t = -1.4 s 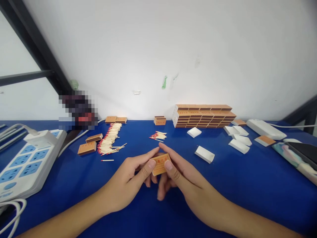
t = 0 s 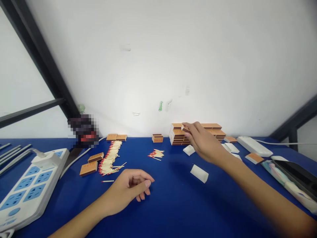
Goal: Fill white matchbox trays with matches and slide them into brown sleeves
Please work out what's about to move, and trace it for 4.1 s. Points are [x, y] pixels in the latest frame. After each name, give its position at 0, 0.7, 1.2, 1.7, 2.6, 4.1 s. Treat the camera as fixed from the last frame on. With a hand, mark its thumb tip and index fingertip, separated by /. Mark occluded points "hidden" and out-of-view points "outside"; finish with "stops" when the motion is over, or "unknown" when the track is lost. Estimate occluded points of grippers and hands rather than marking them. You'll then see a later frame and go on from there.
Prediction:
brown matchbox: [186, 128] [177, 130] [178, 129] [180, 131] stops
white matchbox tray: [189, 150] [189, 150] [189, 150] [189, 150] [152, 179] [151, 172]
left hand: [153, 181]/[154, 184] [154, 185]/[154, 188] [153, 186]/[154, 188] [144, 168]/[145, 178] [146, 185]/[151, 176] [147, 183]/[149, 174]
right hand: [187, 135]/[183, 128] [179, 134]/[174, 133] [181, 134]/[177, 133] [187, 150]/[189, 146] [159, 160]/[162, 159] [165, 173]/[169, 176]

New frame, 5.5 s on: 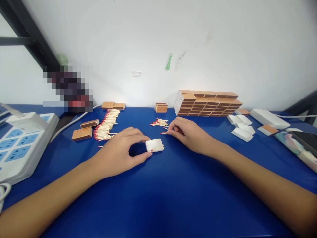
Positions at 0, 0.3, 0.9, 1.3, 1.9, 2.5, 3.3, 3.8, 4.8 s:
red-tipped match: [165, 133] [164, 133] [164, 132] [164, 133] [163, 133] [155, 148] hidden hidden hidden
right hand: [168, 131]/[171, 133] [165, 135]/[167, 136] [167, 133]/[169, 135] [168, 132]/[168, 133] [167, 132]/[168, 135] [163, 146]/[164, 148] [158, 146]/[159, 149] [171, 130]/[173, 130] [170, 128]/[173, 131]

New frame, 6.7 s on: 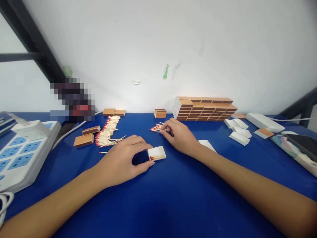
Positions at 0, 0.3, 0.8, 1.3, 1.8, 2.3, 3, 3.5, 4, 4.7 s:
red-tipped match: hidden [161, 132] [153, 151] hidden hidden hidden hidden hidden hidden hidden
red-tipped match: hidden hidden [164, 122] [163, 123] [169, 129] [169, 129] [170, 128] [169, 127] hidden hidden
right hand: [162, 130]/[163, 133] [163, 130]/[165, 134] [158, 145]/[159, 148] [165, 124]/[165, 125] [172, 128]/[174, 131] [173, 130]/[175, 132] [173, 128]/[174, 130] [172, 127]/[174, 129] [162, 139]/[163, 141] [164, 133]/[167, 136]

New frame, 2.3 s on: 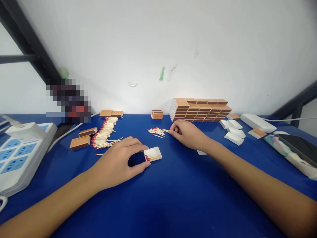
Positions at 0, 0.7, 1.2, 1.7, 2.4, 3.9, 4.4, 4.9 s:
right hand: [170, 131]/[172, 133] [170, 129]/[171, 131] [169, 128]/[171, 130] [159, 140]/[160, 142] [161, 134]/[164, 137] [164, 134]/[166, 137] [165, 139]/[168, 140] [164, 136]/[166, 139]

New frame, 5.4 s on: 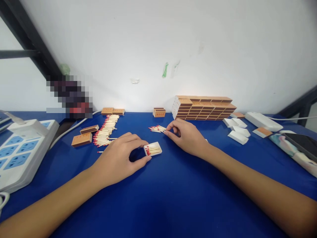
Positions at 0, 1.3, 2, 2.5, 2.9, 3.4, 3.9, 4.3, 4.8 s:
red-tipped match: hidden hidden hidden hidden hidden hidden [158, 129] [158, 131] [152, 147]
right hand: [166, 133]/[169, 134] [160, 134]/[159, 135] [156, 140]/[159, 144] [159, 130]/[162, 134] [156, 129]/[160, 132] [158, 131]/[161, 134] [162, 128]/[164, 129] [163, 130]/[165, 132] [157, 143]/[158, 146]

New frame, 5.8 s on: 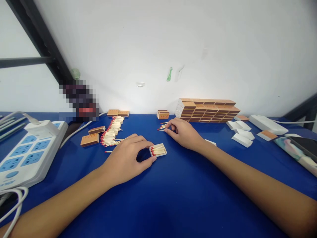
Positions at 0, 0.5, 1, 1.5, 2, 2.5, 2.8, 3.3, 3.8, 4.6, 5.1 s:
red-tipped match: hidden hidden hidden hidden hidden [164, 125] [166, 130] [168, 137] [168, 138] stops
right hand: [165, 130]/[167, 129] [166, 130]/[165, 129] [166, 132]/[167, 134] [169, 128]/[166, 127] [167, 131]/[169, 133] [166, 128]/[163, 127] [167, 129]/[168, 131] [168, 136]/[171, 137] [168, 134]/[172, 136] [171, 135]/[172, 137] [171, 136]/[173, 140]

